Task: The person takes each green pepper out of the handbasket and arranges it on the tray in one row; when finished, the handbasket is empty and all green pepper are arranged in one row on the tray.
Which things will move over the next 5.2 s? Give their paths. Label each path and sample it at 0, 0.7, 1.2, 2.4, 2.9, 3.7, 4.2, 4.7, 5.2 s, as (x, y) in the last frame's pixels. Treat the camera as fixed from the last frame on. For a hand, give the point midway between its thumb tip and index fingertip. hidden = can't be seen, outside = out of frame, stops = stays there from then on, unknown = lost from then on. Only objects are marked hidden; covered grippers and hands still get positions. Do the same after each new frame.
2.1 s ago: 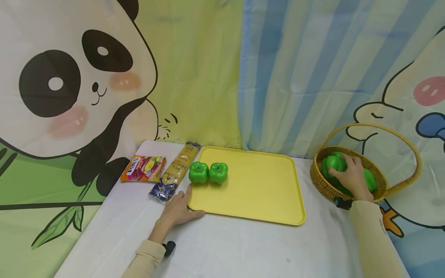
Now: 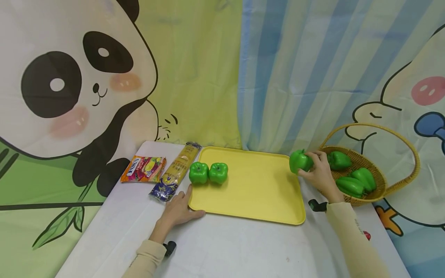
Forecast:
green bell pepper: (300, 161) (277, 167) (265, 172) (251, 175) (242, 174) (237, 174) stops
right hand: (302, 162) (277, 171) (266, 175) (252, 175) (243, 175) (238, 176) (238, 175) (239, 175) (245, 176)

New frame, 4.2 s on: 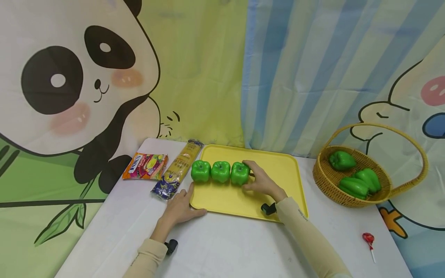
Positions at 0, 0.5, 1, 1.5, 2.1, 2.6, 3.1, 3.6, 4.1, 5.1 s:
right hand: (241, 174) (241, 174) (248, 175) (275, 171) (330, 166) (354, 171) (360, 173) (359, 176) (353, 178) (350, 181)

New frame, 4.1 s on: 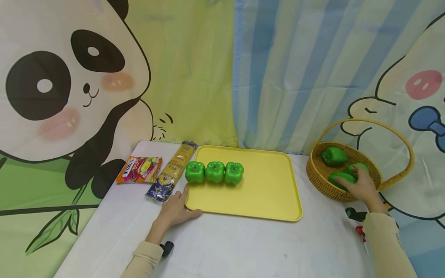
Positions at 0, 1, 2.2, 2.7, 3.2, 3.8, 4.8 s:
green bell pepper: (343, 181) (341, 180) (340, 169) (332, 167) (319, 164) (299, 165) (275, 171)
right hand: (345, 172) (342, 176) (340, 166) (333, 163) (318, 160) (295, 162) (268, 170)

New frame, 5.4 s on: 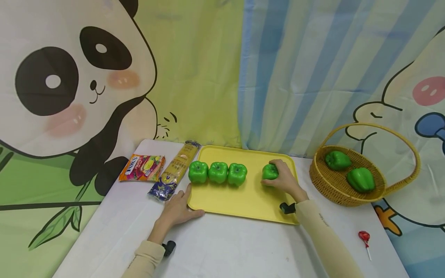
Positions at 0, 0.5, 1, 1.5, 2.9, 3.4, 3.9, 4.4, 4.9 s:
green bell pepper: (270, 173) (264, 174) (258, 175) stops
right hand: (264, 172) (258, 173) (252, 175) (249, 175) (304, 165) (340, 159) (354, 161) (358, 159) (360, 161)

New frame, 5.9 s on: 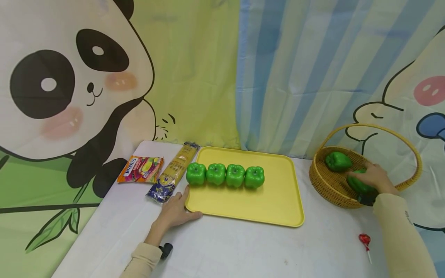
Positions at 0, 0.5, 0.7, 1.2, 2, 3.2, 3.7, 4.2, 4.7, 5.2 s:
green bell pepper: (359, 182) (359, 182) (358, 182) (358, 181) (360, 178) (339, 165) (319, 167) (295, 173) (283, 179) (277, 182)
right hand: (358, 168) (357, 174) (356, 175) (359, 178) (363, 174) (342, 164) (321, 166) (298, 174) (285, 181) (279, 183)

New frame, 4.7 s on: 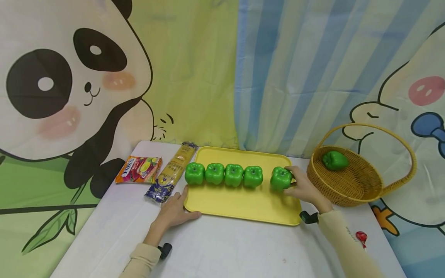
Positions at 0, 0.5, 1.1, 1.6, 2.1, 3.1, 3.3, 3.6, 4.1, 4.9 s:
right hand: (283, 180) (278, 182) (274, 180) (279, 181) (295, 173) (322, 150) (324, 149) (329, 150) (334, 153) (332, 159)

